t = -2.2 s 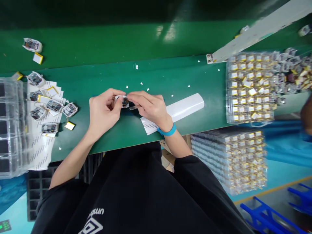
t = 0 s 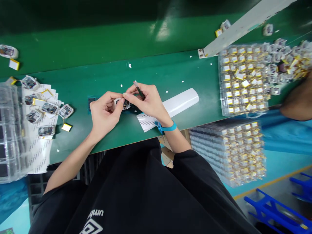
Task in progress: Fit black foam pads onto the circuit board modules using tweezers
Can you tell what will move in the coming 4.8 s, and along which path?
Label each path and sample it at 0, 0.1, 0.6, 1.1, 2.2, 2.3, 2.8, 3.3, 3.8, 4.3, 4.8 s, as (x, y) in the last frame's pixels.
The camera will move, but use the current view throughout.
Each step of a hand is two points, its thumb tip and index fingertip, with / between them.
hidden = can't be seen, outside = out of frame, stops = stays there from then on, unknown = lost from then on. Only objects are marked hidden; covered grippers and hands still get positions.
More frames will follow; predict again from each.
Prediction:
white circuit board module with yellow battery: (122, 103) (123, 104) (121, 101) (122, 101) (120, 102) (121, 102) (121, 103) (133, 107) (135, 121) (131, 121) (135, 118)
metal tweezers: (139, 91) (138, 91) (137, 97) (140, 97) (131, 106) (137, 96) (140, 93) (155, 113) (168, 131) (162, 114) (176, 117)
white glossy label sheet: (169, 109) (169, 109) (169, 109) (169, 109) (169, 109) (169, 109) (169, 109) (167, 110) (164, 117) stops
left hand: (124, 98)/(124, 101) (125, 100)/(124, 102) (125, 96)/(120, 99) (125, 96)/(121, 100) (124, 95)/(121, 99) (124, 95)/(121, 99) (126, 98)/(121, 100) (136, 107)/(134, 108) (136, 123)/(138, 123) (137, 122)/(140, 120) (138, 118)/(141, 116)
right hand: (121, 95)/(125, 98) (121, 97)/(125, 99) (126, 96)/(123, 96) (127, 96)/(119, 95) (131, 98)/(120, 99) (128, 97)/(121, 97) (120, 95)/(122, 98) (158, 113)/(166, 101) (188, 124)/(159, 117) (161, 108)/(152, 115) (179, 110)/(165, 114)

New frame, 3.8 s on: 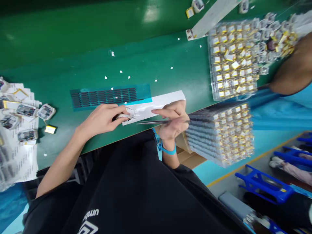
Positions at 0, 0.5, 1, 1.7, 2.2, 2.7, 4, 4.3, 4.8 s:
white circuit board module with yellow battery: (125, 115) (121, 116) (124, 112) (126, 110) (124, 109) (128, 108) (134, 111) (83, 59) (104, 82)
metal tweezers: (158, 122) (152, 105) (165, 107) (152, 107) (151, 107) (162, 101) (166, 97) (165, 102) (138, 115)
left hand: (126, 117)/(129, 117) (127, 117)/(130, 114) (127, 111)/(130, 110) (131, 121)/(132, 103) (131, 119)/(132, 102) (127, 109)/(132, 106) (132, 111)/(136, 111) (100, 73)/(93, 80) (109, 82)/(103, 87)
right hand: (176, 112)/(149, 108) (149, 99)/(143, 107) (167, 98)/(154, 105) (149, 102)/(137, 105) (147, 102)/(136, 106) (158, 99)/(151, 101) (166, 96)/(156, 91) (165, 102)/(158, 94) (132, 115)/(123, 111)

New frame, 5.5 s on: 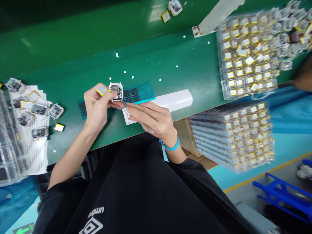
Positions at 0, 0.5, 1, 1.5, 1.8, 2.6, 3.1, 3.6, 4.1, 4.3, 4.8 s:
white circuit board module with yellow battery: (116, 92) (113, 93) (111, 89) (76, 60) (4, 41) stops
white circuit board module with yellow battery: (175, 7) (175, 7) (175, 7) (175, 7) (175, 7) (175, 7) (175, 7) (175, 7) (175, 7) (175, 7) outside
metal tweezers: (136, 116) (136, 116) (141, 115) (152, 113) (157, 103) hidden hidden hidden hidden hidden hidden
left hand: (119, 92)/(110, 94) (118, 93)/(111, 95) (121, 88)/(116, 81) (87, 69)/(78, 61) (78, 69)/(76, 66) (94, 75)/(101, 75) (92, 77)/(100, 78) (88, 74)/(94, 78) (83, 69)/(86, 74) (83, 67)/(86, 71) (145, 19)/(143, 6)
right hand: (131, 117)/(123, 110) (131, 116)/(124, 111) (132, 114)/(123, 106) (148, 114)/(141, 107) (151, 102)/(142, 95) (114, 84)/(106, 84) (113, 84)/(110, 84) (114, 87)/(111, 82) (107, 85)/(110, 83) (105, 86)/(109, 85) (104, 85)/(105, 82)

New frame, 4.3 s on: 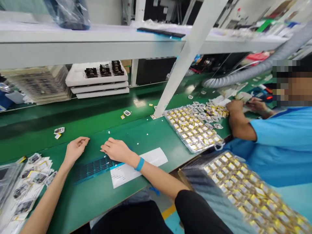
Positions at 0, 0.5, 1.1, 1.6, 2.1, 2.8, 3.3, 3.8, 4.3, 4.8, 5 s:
white circuit board module with yellow battery: (127, 113) (129, 111) (99, 127) (84, 175) (78, 166) (75, 180) (76, 176) (83, 167) (90, 169) (95, 167) (97, 167)
metal tweezers: hidden hidden hidden hidden (111, 160) (110, 147) (112, 151) (112, 167) (107, 175) (109, 156) (109, 156)
left hand: (89, 138)/(90, 140) (129, 114)/(128, 109) (101, 118)/(102, 118) (104, 152)/(104, 155) (99, 153)/(102, 155) (104, 153)/(103, 151) (99, 155)/(102, 153) (100, 159)/(96, 161) (101, 164)/(98, 167) (99, 168)/(94, 167) (102, 168)/(99, 164)
right hand: (100, 150)/(104, 149) (100, 149)/(101, 147) (103, 135)/(103, 136) (101, 151)/(100, 147) (105, 154)/(100, 152) (103, 147)/(101, 149) (111, 143)/(104, 142) (109, 156)/(106, 157) (107, 162)/(103, 160) (97, 169)/(102, 169) (97, 169)/(104, 169)

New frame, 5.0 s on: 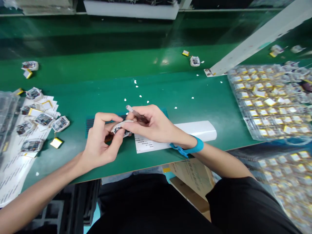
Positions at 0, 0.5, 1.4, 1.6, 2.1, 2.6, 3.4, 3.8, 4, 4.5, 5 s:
white circuit board module with yellow battery: (123, 129) (128, 138) (135, 150) (135, 149) (130, 144) (134, 132) (136, 134) (136, 135) (136, 136) (136, 137) (135, 139)
metal tweezers: (137, 114) (162, 93) (159, 115) (156, 117) (171, 96) (157, 113) (157, 112) (158, 112) (157, 113) (156, 113) (154, 115)
left hand: (124, 129)/(120, 123) (137, 147)/(140, 145) (138, 149)/(140, 149) (138, 149)/(142, 147) (138, 143)/(130, 145) (136, 140)/(141, 124) (137, 142)/(144, 121) (137, 143)/(146, 123) (137, 142)/(145, 124) (139, 144)/(145, 125) (139, 137)/(141, 130)
right hand: (119, 130)/(127, 131) (156, 78)/(156, 113) (151, 116)/(154, 123) (148, 121)/(152, 126) (169, 92)/(165, 97) (154, 109)/(147, 116) (153, 112)/(147, 119) (153, 110)/(148, 119) (152, 112)/(148, 120) (151, 113)/(147, 120) (147, 116)/(145, 123)

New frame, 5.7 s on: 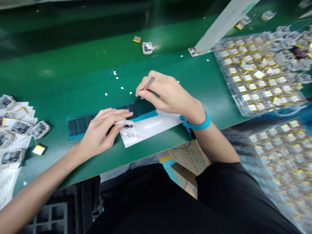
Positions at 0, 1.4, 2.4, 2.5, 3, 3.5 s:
white circuit board module with yellow battery: (125, 124) (103, 106) (101, 113) (101, 113) (103, 114) (101, 109)
metal tweezers: (145, 88) (143, 132) (141, 139) (140, 139) (137, 140) (140, 132)
left hand: (124, 123)/(130, 122) (109, 108)/(103, 110) (108, 114)/(98, 121) (107, 113)/(97, 121) (111, 114)/(100, 121) (111, 107)/(100, 103)
right hand: (138, 93)/(138, 98) (134, 127)/(124, 129) (130, 133)/(122, 134) (129, 132)/(122, 132) (126, 132)/(121, 133) (131, 129)/(120, 130)

